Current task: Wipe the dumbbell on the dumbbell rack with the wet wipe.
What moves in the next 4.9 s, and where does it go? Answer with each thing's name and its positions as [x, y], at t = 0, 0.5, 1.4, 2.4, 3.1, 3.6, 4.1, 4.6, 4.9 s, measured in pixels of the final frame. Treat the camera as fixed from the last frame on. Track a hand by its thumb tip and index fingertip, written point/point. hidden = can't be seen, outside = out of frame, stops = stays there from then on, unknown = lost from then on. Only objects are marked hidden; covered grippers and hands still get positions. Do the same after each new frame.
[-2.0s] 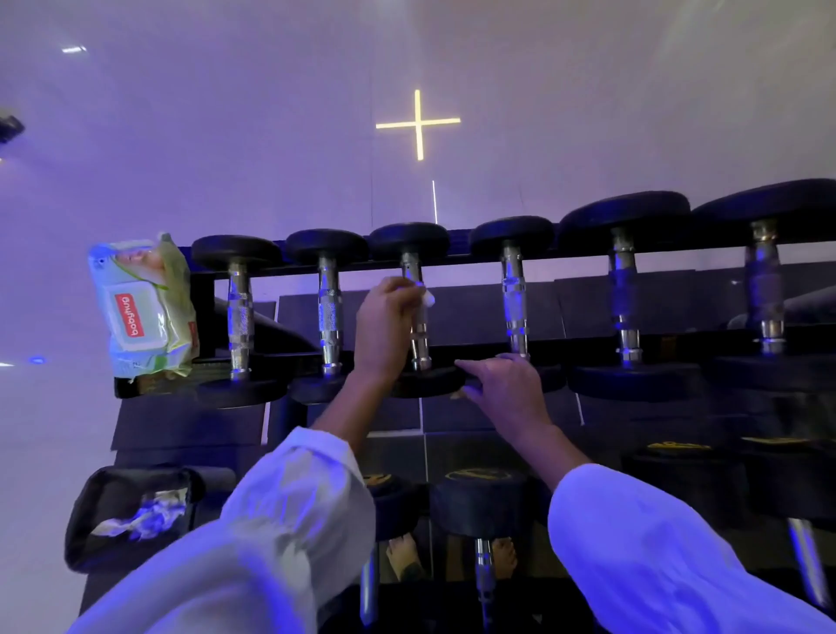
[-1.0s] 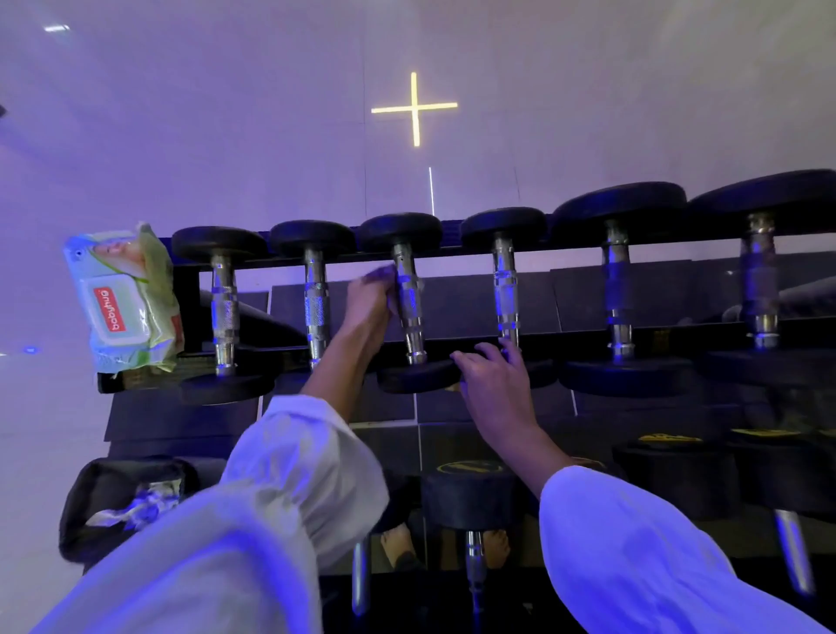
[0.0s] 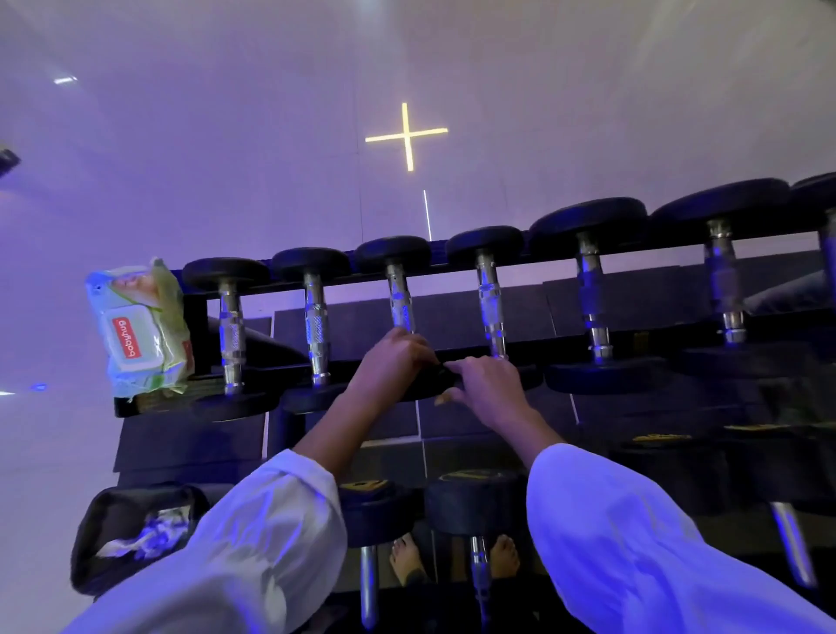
white wet wipe: [421, 342] [402, 273] [386, 272] [381, 292] [389, 346] [464, 384] [520, 385] [488, 284] [501, 338]
left hand: [427, 364]/[435, 361] [409, 274]/[414, 266] [387, 283]/[387, 273] [387, 301]/[394, 292] [392, 343]/[395, 336] [460, 370]/[465, 366] [515, 377]/[513, 373] [490, 293]/[488, 279] [491, 351]/[499, 344]
right hand: [433, 386]/[439, 356] [429, 390]/[440, 361] [417, 387]/[444, 367] [422, 387]/[442, 359] [424, 390]/[443, 356] [501, 425]/[490, 427] [596, 403]/[577, 406] [534, 369]/[532, 342] [532, 381]/[526, 350]

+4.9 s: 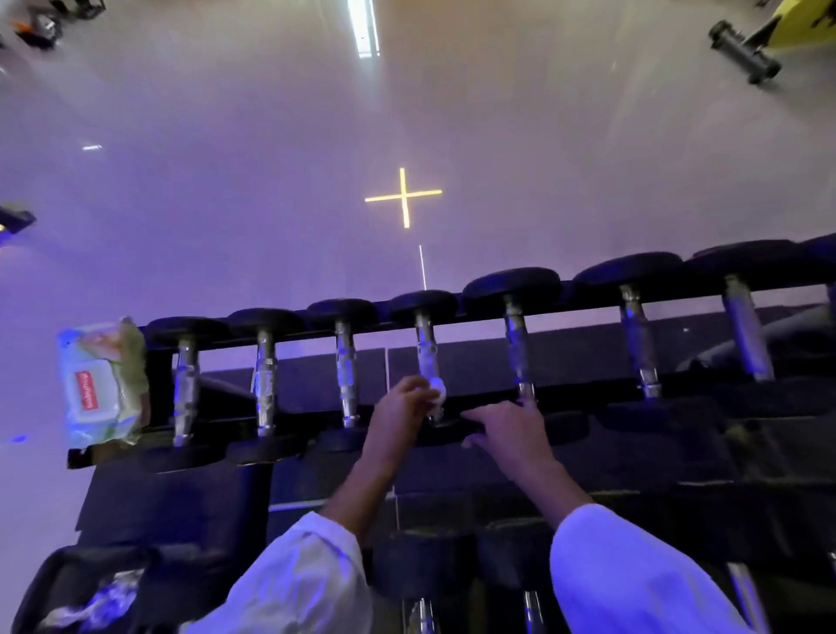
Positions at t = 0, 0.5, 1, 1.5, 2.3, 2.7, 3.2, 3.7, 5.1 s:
white wet wipe: [435, 391] [433, 382] [428, 363] [416, 351] [417, 377] [422, 377] [423, 330] [427, 323] [412, 380]
left hand: [426, 403]/[434, 396] [431, 398]/[434, 391] [418, 370]/[429, 360] [417, 355]/[414, 344] [416, 386]/[416, 375] [421, 390]/[427, 370] [422, 359]/[431, 363] [426, 361]/[425, 368] [408, 372]/[418, 371]
right hand: [460, 433]/[459, 403] [460, 421]/[458, 397] [461, 424]/[459, 399] [458, 423]/[458, 400] [453, 474]/[463, 440] [453, 427]/[462, 408] [449, 466]/[470, 447] [452, 464]/[473, 446] [451, 459]/[471, 439]

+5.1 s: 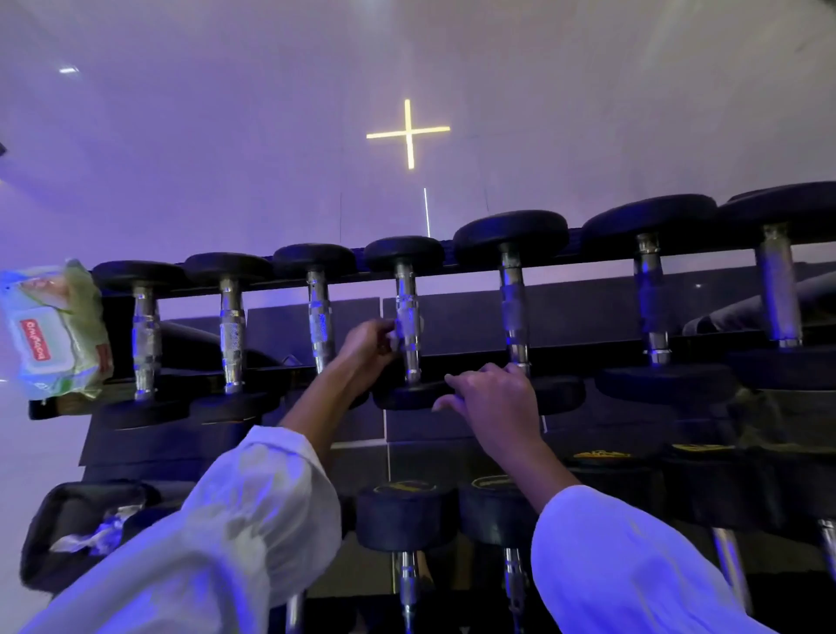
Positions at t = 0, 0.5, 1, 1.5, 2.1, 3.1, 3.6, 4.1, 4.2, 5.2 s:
white wet wipe: [393, 337] [395, 338] [412, 366] [432, 337] [423, 367] [397, 274] [390, 277] [417, 274] [413, 273] [422, 347]
left hand: [390, 329]/[399, 328] [395, 344]/[404, 344] [405, 371]/[409, 366] [438, 362]/[444, 361] [405, 381]/[416, 384] [395, 286]/[401, 275] [386, 291]/[394, 275] [409, 290]/[423, 279] [405, 285]/[418, 273] [425, 350]/[431, 335]
right hand: [433, 422]/[456, 402] [433, 421]/[457, 402] [430, 429]/[453, 406] [432, 434]/[456, 411] [433, 440]/[455, 417] [429, 406]/[432, 375] [431, 409]/[428, 376] [434, 391]/[429, 360] [434, 391]/[430, 359] [470, 430]/[469, 395]

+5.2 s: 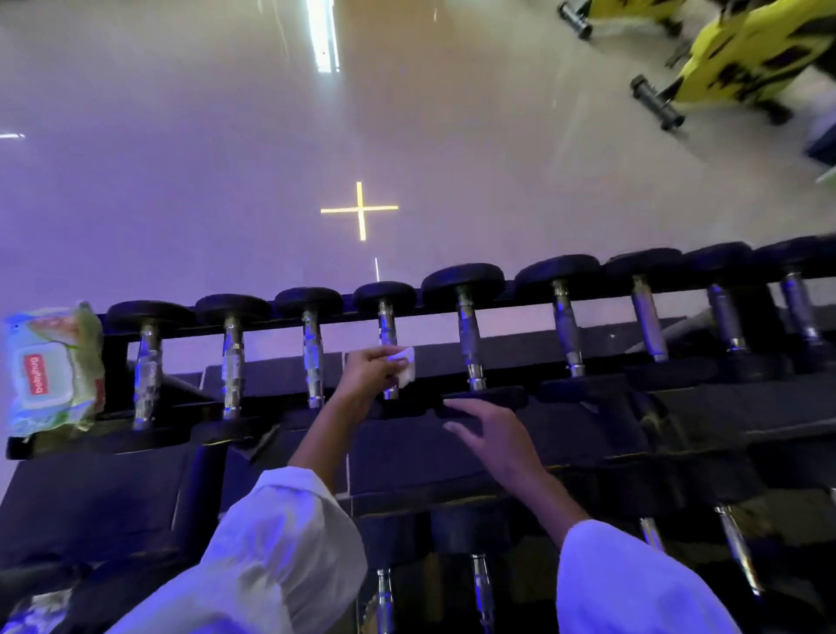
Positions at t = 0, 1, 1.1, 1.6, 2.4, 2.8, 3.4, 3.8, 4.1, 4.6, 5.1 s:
white wet wipe: [402, 365] [483, 345] [475, 309] [470, 307] [467, 327] [462, 308] [472, 354] [452, 310] [472, 355] [478, 343] [452, 313]
left hand: [406, 367]/[409, 355] [477, 347]/[474, 342] [473, 316]/[477, 309] [467, 314]/[474, 308] [465, 339]/[467, 327] [458, 315]/[465, 305] [461, 361]/[471, 352] [450, 320]/[451, 307] [461, 362]/[472, 353] [470, 347]/[477, 337] [451, 324]/[456, 313]
right hand: [445, 422]/[442, 397] [515, 418]/[504, 379] [516, 418]/[503, 380] [504, 420]/[503, 381] [511, 424]/[499, 383] [497, 438]/[495, 396] [506, 411]/[493, 372] [513, 433]/[501, 394] [499, 421]/[497, 383] stops

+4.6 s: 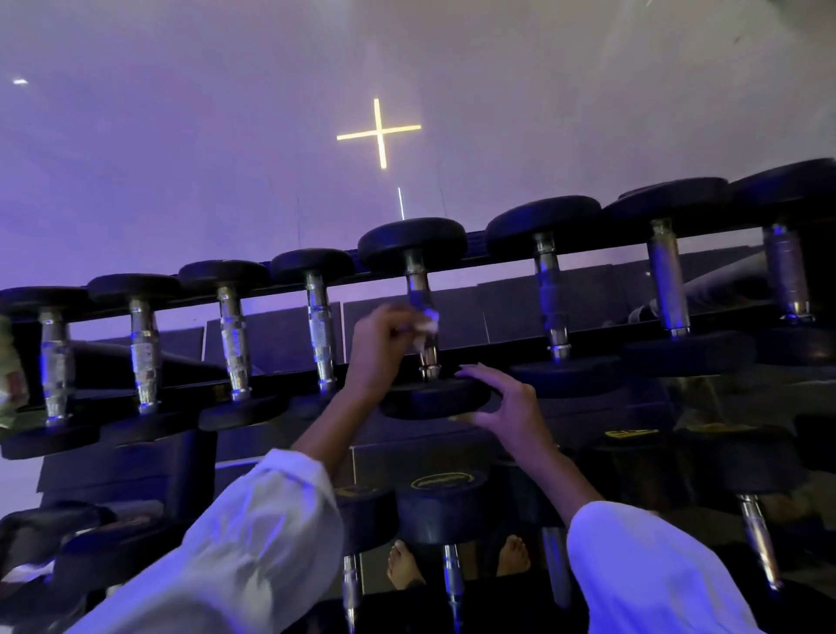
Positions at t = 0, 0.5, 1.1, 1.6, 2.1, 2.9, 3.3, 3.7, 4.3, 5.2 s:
white wet wipe: [427, 324] [400, 283] [416, 333] [432, 329] [436, 285] [440, 337] [434, 343] [411, 326] [414, 360] [448, 372]
left hand: [417, 329]/[426, 316] [401, 296]/[404, 283] [419, 341]/[418, 329] [431, 341]/[433, 332] [433, 299]/[430, 301] [438, 352]/[442, 343] [427, 350]/[440, 342] [410, 334]/[409, 324] [414, 373]/[414, 367] [442, 368]/[450, 366]
right hand: [449, 419]/[454, 374] [449, 418]/[455, 370] [447, 418]/[456, 364] [436, 420]/[456, 360] [435, 421]/[455, 360] [440, 416]/[452, 362] [438, 415]/[451, 364] [440, 418]/[449, 367] [437, 407]/[468, 356] [442, 402]/[477, 365]

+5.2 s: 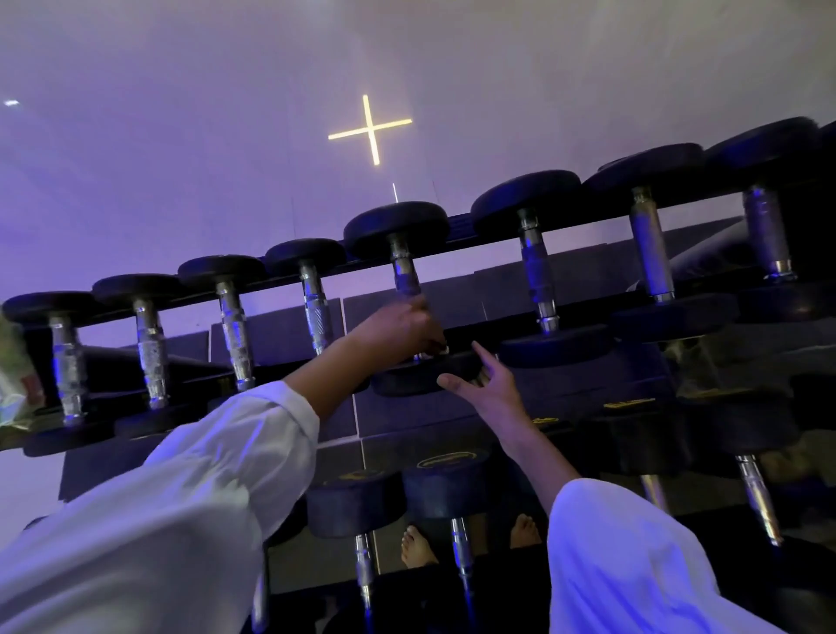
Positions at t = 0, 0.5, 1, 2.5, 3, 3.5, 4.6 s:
white wet wipe: [441, 350] [404, 345] [401, 313] [416, 248] [395, 252] [399, 297] [558, 277]
left hand: [436, 346]/[443, 344] [399, 352]/[404, 347] [395, 319]/[393, 312] [404, 270]/[415, 254] [388, 269]/[390, 257] [403, 297]/[401, 289] [561, 280]/[556, 278]
right hand: [436, 378]/[469, 343] [437, 378]/[469, 341] [436, 379]/[468, 342] [432, 380]/[467, 341] [435, 380]/[468, 339] [440, 374]/[463, 347] [590, 338]/[587, 317]

